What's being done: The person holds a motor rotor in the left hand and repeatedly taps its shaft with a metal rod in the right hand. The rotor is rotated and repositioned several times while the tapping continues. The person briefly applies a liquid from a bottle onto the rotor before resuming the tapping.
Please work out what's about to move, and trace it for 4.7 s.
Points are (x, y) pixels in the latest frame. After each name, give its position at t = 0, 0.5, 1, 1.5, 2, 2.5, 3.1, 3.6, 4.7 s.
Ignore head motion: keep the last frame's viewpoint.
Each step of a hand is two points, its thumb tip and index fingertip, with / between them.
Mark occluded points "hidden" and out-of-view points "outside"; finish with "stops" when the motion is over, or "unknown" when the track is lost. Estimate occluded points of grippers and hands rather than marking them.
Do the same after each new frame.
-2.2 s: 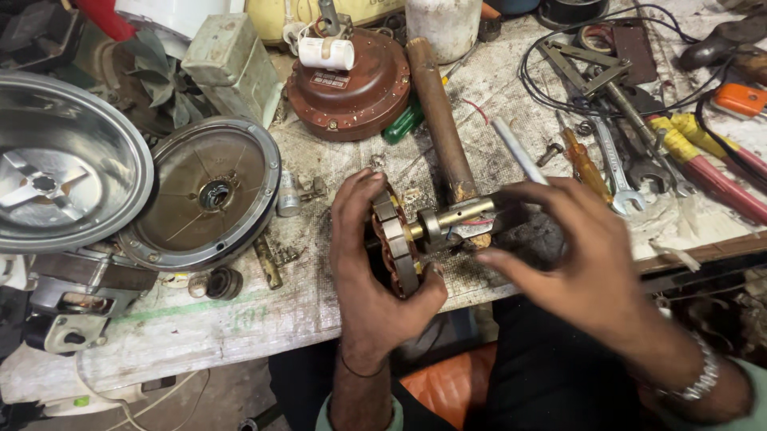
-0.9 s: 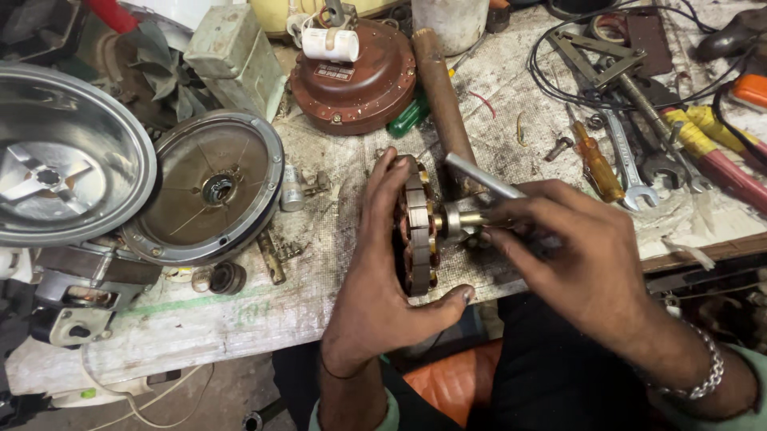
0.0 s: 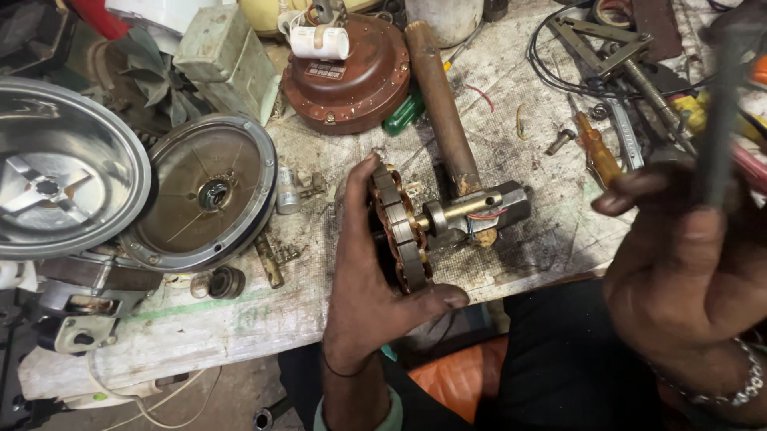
motor rotor with copper windings and shaft: (401, 227) (409, 226) (415, 221) (420, 224) (420, 215) (421, 215) (420, 218) (420, 224) (425, 224)
grey metal rod: (719, 126) (500, 233) (542, 260) (588, 313) (478, 247) (489, 251) (482, 256) (574, 327) (501, 259)
left hand: (475, 288)/(368, 159) (460, 281)/(370, 159) (433, 256)/(381, 164) (439, 254)/(381, 167) (441, 248)/(384, 160) (442, 248)/(384, 160) (443, 249)/(384, 161) (438, 253)/(380, 169) (449, 257)/(389, 169)
right hand: (646, 198)/(623, 161) (529, 269)/(537, 274) (518, 289)/(521, 282) (543, 302)/(539, 289) (501, 296)/(515, 298) (504, 297)/(514, 305) (494, 298)/(505, 304) (494, 301)/(499, 300) (495, 293)/(502, 283)

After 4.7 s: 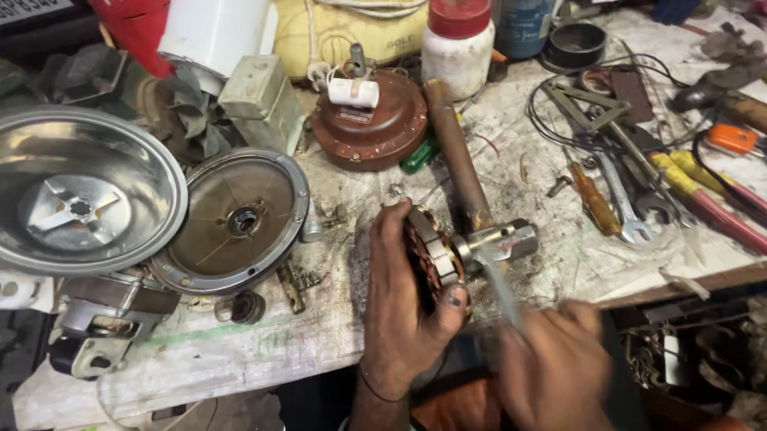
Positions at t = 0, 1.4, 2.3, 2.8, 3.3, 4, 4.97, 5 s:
grey metal rod: (503, 291) (467, 274) (473, 267) (501, 329) (547, 344) (549, 341) (462, 266) (468, 265)
right hand: (499, 324)/(504, 314) (487, 316)/(493, 311) (500, 328)/(502, 330) (498, 334)/(499, 330) (505, 330)/(509, 335) (501, 329)/(503, 328) (483, 318)/(493, 321) (488, 322)/(495, 322)

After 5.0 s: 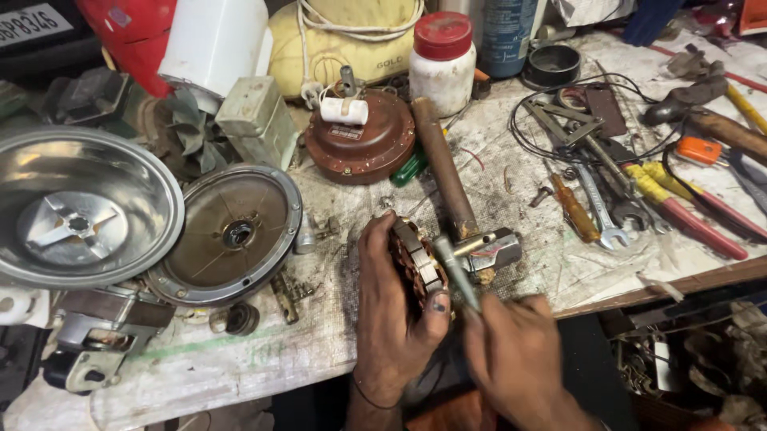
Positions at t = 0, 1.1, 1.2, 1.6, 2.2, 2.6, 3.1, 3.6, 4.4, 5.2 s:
motor rotor with copper windings and shaft: (421, 262) (427, 264) (426, 263) (426, 263) (423, 265) (423, 265) (423, 266) (431, 262) (442, 258) (446, 266)
grey metal rod: (459, 274) (568, 340) (458, 271) (584, 376) (511, 306) (572, 347) (497, 301) (464, 272) (591, 340) (519, 278)
left hand: (443, 292)/(387, 218) (449, 290)/(391, 215) (450, 290)/(391, 215) (446, 285)/(389, 216) (440, 289)/(389, 217) (442, 288)/(389, 217) (442, 289)/(390, 218) (456, 291)/(396, 214) (465, 283)/(403, 209) (490, 317)/(402, 210)
right hand: (480, 330)/(487, 330) (495, 338)/(497, 334) (484, 323)/(487, 323) (503, 343)/(502, 341) (499, 330)/(499, 328) (482, 324)/(488, 325) (493, 332)/(494, 329) (489, 322)/(494, 328) (518, 322)/(514, 333) (520, 316)/(526, 336)

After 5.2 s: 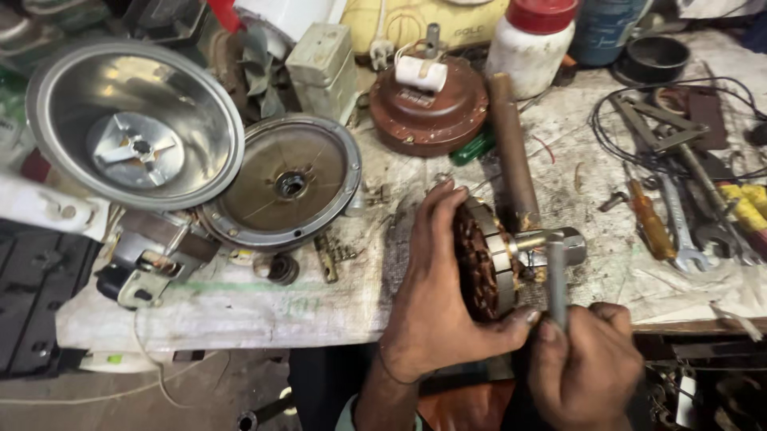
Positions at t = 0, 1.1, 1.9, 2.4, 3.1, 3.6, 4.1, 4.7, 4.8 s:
motor rotor with copper windings and shaft: (489, 256) (457, 254) (469, 262) (471, 260) stops
grey metal rod: (557, 284) (548, 285) (577, 358) (521, 296) (642, 429) (524, 296) (500, 270) (502, 270) (563, 361)
left hand: (524, 316)/(453, 191) (508, 314)/(431, 193) (523, 356)/(443, 202) (515, 347)/(439, 201) (521, 332)/(441, 201) (525, 339)/(443, 198) (525, 343)/(444, 198) (520, 337)/(439, 199) (520, 336)/(442, 199)
right hand: (552, 322)/(552, 342) (543, 331)/(542, 340) (524, 363)/(533, 346) (522, 339)/(529, 333) (524, 365)/(538, 355) (521, 343)/(526, 338) (515, 347)/(531, 342) (511, 325)/(520, 316) (528, 339)/(529, 331)

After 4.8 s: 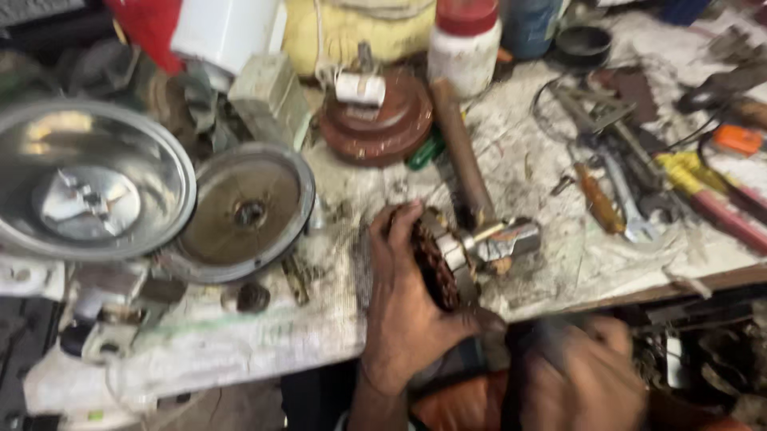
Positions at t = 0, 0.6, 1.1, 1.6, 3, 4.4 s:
grey metal rod: (545, 345) (701, 357) (481, 281) (576, 337) hidden (747, 302)
right hand: (510, 329)/(511, 320) (523, 360)/(536, 347) (505, 335)/(513, 323) (526, 337)/(528, 334) (526, 330)/(526, 330) (719, 350)/(674, 361)

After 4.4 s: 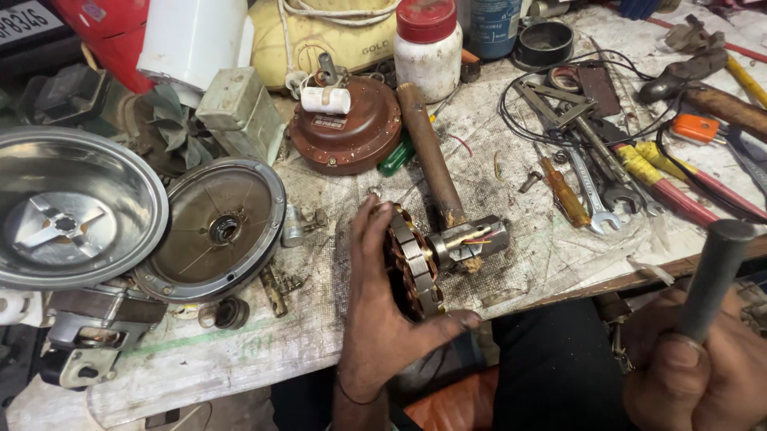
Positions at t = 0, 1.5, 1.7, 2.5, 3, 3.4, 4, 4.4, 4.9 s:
grey metal rod: (712, 285) (650, 285) (647, 286) (638, 290) (632, 290) (627, 289) (565, 290) (502, 255) (498, 249)
left hand: (472, 317)/(381, 206) (455, 304)/(373, 206) (443, 297)/(368, 207) (449, 293)/(367, 203) (450, 291)/(368, 204) (452, 292)/(370, 203) stops
right hand: (686, 333)/(649, 347) (642, 321)/(613, 336) (641, 321)/(612, 337) (632, 328)/(606, 339) (629, 328)/(604, 343) (625, 325)/(604, 341) (566, 320)/(577, 333) (514, 279)/(527, 288) (509, 281)/(520, 291)

